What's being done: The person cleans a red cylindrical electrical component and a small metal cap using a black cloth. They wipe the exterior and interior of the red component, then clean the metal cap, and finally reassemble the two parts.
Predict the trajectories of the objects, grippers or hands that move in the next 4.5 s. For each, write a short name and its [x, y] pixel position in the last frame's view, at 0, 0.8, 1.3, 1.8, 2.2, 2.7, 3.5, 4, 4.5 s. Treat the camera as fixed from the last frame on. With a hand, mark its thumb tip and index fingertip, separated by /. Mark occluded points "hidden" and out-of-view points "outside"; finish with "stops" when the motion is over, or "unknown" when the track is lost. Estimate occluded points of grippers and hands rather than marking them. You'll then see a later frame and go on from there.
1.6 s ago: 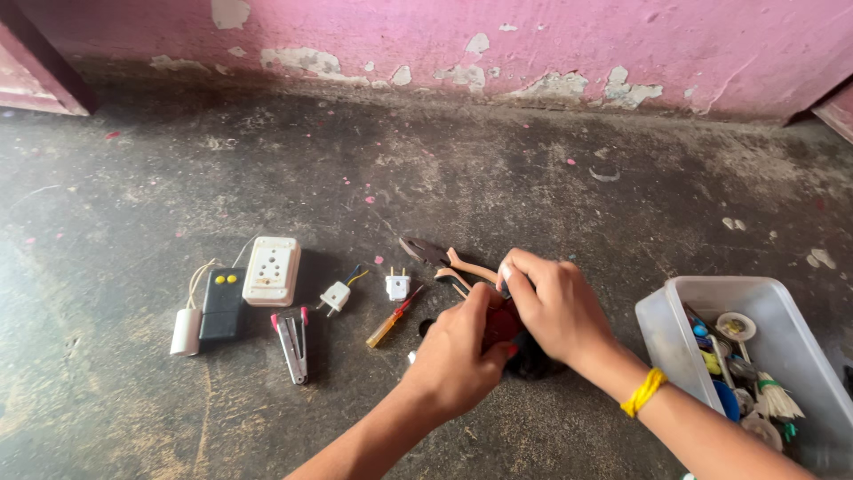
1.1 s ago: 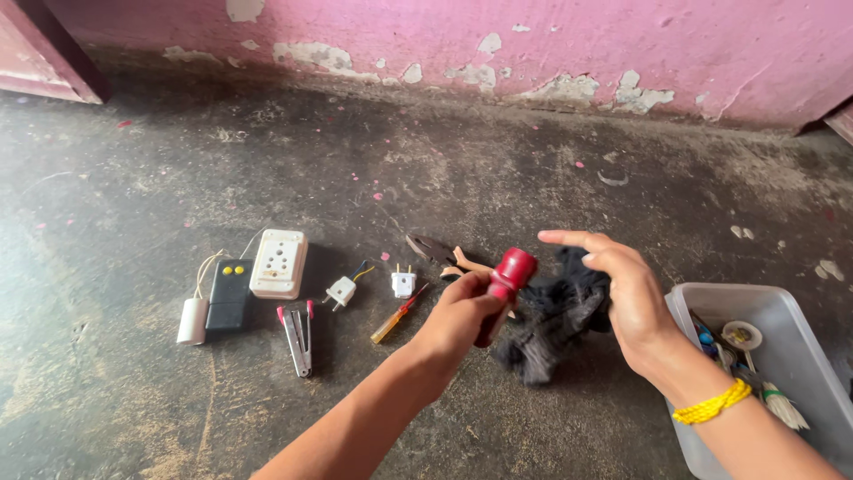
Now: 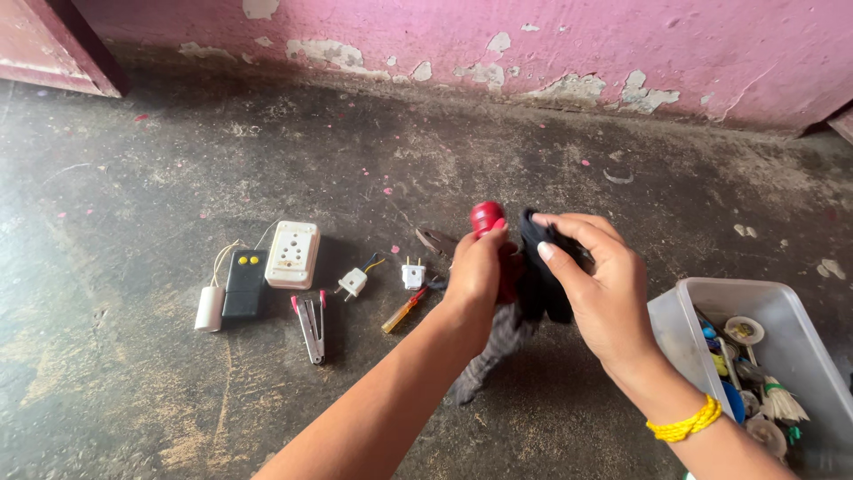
red flashlight body: [496, 247] [486, 260] [499, 268] [494, 275] [481, 278] [493, 286] [541, 305] [538, 307] [533, 273]
black cloth: [530, 293] [502, 326] [518, 304] [496, 349] [480, 353] [479, 352] [508, 371] [508, 377] [596, 307]
left hand: [501, 221]/[509, 235] [486, 248]/[485, 261] [501, 294]/[490, 263] [502, 301]/[496, 253] [487, 298]/[487, 257] [490, 301]/[498, 267] [518, 317]/[543, 285] [504, 297]/[529, 282] [524, 298]/[529, 262]
right hand: [541, 254]/[532, 228] [524, 283]/[508, 271] [541, 248]/[546, 223] [542, 294]/[542, 274] [526, 313]/[515, 269] [518, 309]/[519, 298] [560, 320]/[551, 310] [562, 323]/[552, 312] [638, 259]/[650, 226]

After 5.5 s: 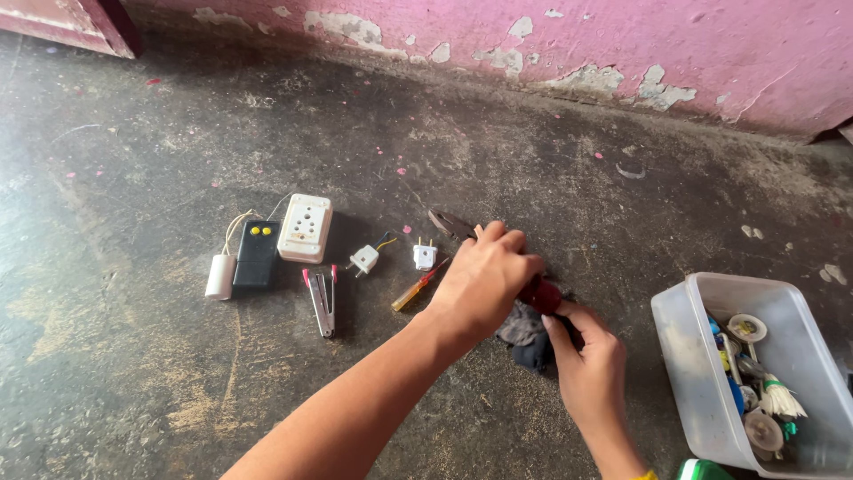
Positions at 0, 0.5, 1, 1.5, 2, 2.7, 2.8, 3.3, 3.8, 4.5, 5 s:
red flashlight body: [538, 293] [537, 307] [535, 310] [550, 291] [536, 289] [511, 318] [516, 313] [514, 295] [442, 313] [386, 346] [387, 367]
black cloth: [529, 335] [538, 355] [527, 362] [533, 354] [545, 324] [519, 394] [525, 396] [533, 401] [475, 401] [473, 403] [545, 332]
left hand: [526, 286]/[533, 278] [545, 341]/[526, 320] [511, 288]/[520, 263] [534, 306]/[523, 280] [533, 316]/[517, 288] [500, 333]/[497, 290] [512, 316]/[482, 269] [525, 303]/[473, 248] [439, 314]/[412, 284] [391, 349]/[346, 312] [362, 357]/[367, 357]
right hand: [550, 317]/[551, 303] [570, 313]/[562, 298] [564, 325]/[553, 315] [587, 314]/[580, 294] [584, 295]/[589, 271] [537, 338]/[530, 320] [563, 331]/[548, 319] [547, 349]/[554, 326] [469, 367]/[464, 343] [487, 377]/[476, 378] [534, 312]/[545, 290]

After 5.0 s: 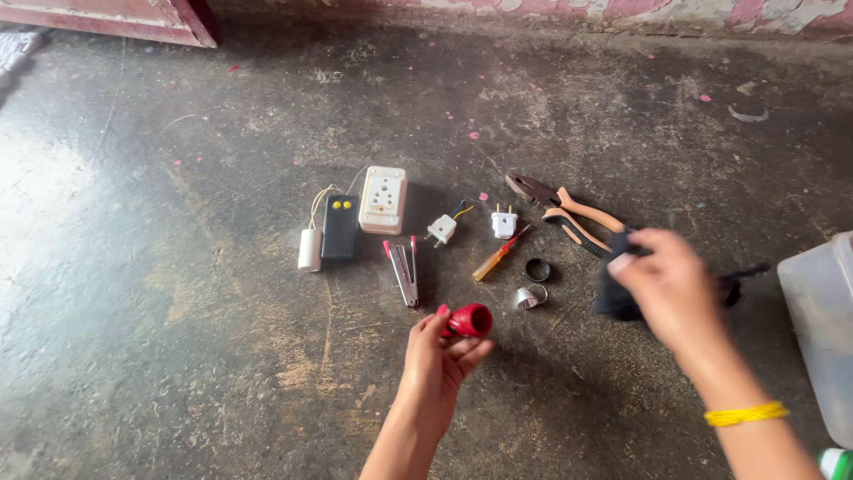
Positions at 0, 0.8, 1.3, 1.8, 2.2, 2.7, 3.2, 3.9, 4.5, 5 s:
red flashlight body: [465, 321] [467, 317] [478, 320] [499, 302] [517, 276] [518, 299] [523, 300] [508, 302] [500, 276] [510, 273]
black cloth: [633, 283] [645, 277] [645, 277] [591, 268] [606, 279] [576, 293] [605, 279] [606, 282] [605, 294] [611, 296]
silver reflector cap: [526, 299] [561, 292] [495, 296] [511, 290] [534, 286] [540, 285] [543, 283] [529, 282] [536, 285] [544, 288]
left hand: [441, 313]/[444, 313] [496, 332]/[495, 305] [481, 299]/[494, 306] [494, 286]/[510, 287] [523, 281]/[540, 285] [523, 275]/[534, 292] [523, 276]/[541, 291] [518, 279]/[528, 293] [520, 280]/[526, 297] [532, 286]/[546, 283]
right hand: [619, 263]/[630, 239] [570, 288]/[566, 282] [529, 269]/[526, 268] [598, 275]/[600, 262] [557, 313]/[552, 300] [586, 277]/[592, 268] [560, 307]/[576, 284] [548, 317]/[542, 283] [537, 330]/[530, 295] [547, 327]/[533, 294]

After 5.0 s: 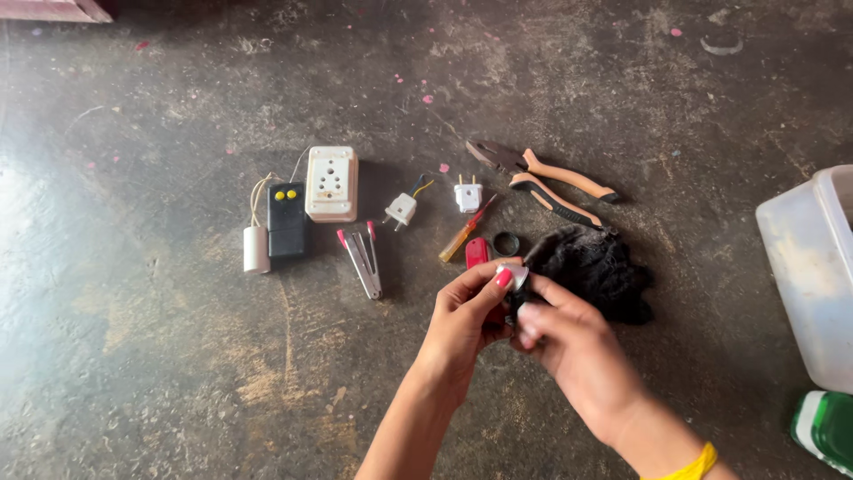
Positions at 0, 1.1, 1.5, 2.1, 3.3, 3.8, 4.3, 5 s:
red flashlight body: [477, 259] [491, 280] [483, 280] [502, 314] [446, 308] [446, 313] [427, 300] [444, 296]
black cloth: [589, 269] [579, 268] [555, 270] [596, 233] stops
silver reflector cap: [514, 276] [501, 257] [492, 253] [510, 282] [469, 305] [476, 300] [443, 285] [455, 276]
left hand: [503, 272]/[518, 266] [506, 253]/[518, 272] [481, 248]/[502, 244] [493, 273]/[521, 285] [432, 289]/[449, 265] [479, 339]/[446, 284] [456, 308]/[431, 271] [476, 299]/[454, 258]
right hand: [522, 315]/[505, 278] [520, 325]/[512, 270] [598, 245]/[605, 258] [515, 293]/[519, 251] [463, 330]/[448, 282] [477, 320]/[469, 266] [552, 260]/[550, 223] [506, 266]/[504, 240]

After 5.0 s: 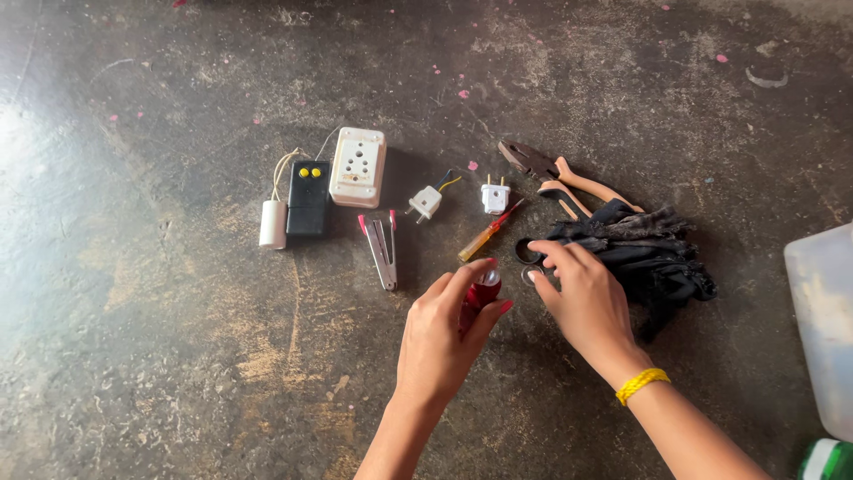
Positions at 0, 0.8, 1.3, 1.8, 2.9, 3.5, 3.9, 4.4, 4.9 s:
red flashlight body: [477, 296] [467, 249] [471, 259] [476, 269] [470, 299] stops
black cloth: [640, 256] [640, 256] [640, 256] [640, 256] [636, 254] [646, 240] [640, 246] [642, 248] [637, 262]
black ring cap: [528, 251] [528, 251] [528, 251] [555, 249] [571, 263] [589, 254] [595, 279] [581, 275] [581, 277]
left hand: [507, 304]/[488, 260] [495, 275]/[468, 242] [494, 290]/[483, 272] [505, 289]/[481, 260] [567, 257]/[576, 250] [597, 258]/[598, 236] [605, 300]/[609, 259] [574, 253]/[593, 269] [567, 269]/[592, 257]
right hand: [535, 275]/[536, 248] [534, 274]/[535, 261] [548, 270]/[551, 264] [562, 268]/[564, 259] [662, 259]/[659, 255] [612, 293]/[614, 268] [627, 284]/[612, 283] [625, 287]/[617, 289] [659, 266]/[653, 258]

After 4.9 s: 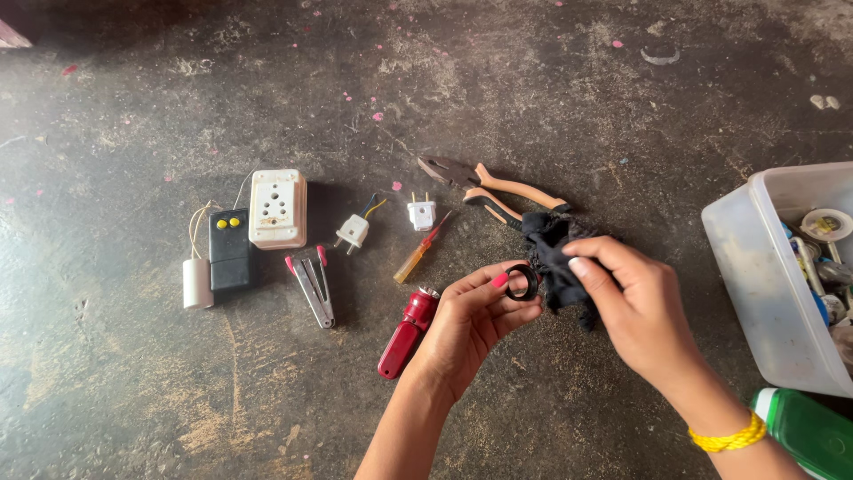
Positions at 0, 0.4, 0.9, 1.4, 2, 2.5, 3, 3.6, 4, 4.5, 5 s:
black cloth: [565, 260] [557, 242] [572, 255] [566, 254] [564, 262] [568, 266] [566, 268] [569, 264] [567, 265] [562, 265] [560, 276]
black ring cap: [520, 283] [526, 286] [520, 260] [516, 276] [510, 283] [523, 286] [517, 281] [510, 277] [506, 285] [495, 283] [504, 296]
left hand: [498, 281]/[522, 264] [512, 282]/[531, 271] [519, 271]/[521, 241] [519, 294]/[515, 262] [511, 295]/[513, 274] [524, 310]/[525, 268] [517, 306]/[504, 264] [516, 296]/[507, 260] [512, 308]/[498, 263] [504, 300]/[494, 268] [510, 325]/[499, 278]
right hand: [581, 264]/[574, 256] [546, 281]/[542, 268] [531, 300]/[531, 278] [528, 305]/[529, 290] [532, 303]/[532, 290] [542, 295]/[523, 294] [537, 295]/[523, 293] [529, 291]/[514, 289] [526, 295]/[510, 293] [526, 303]/[514, 286] [516, 307]/[509, 306]

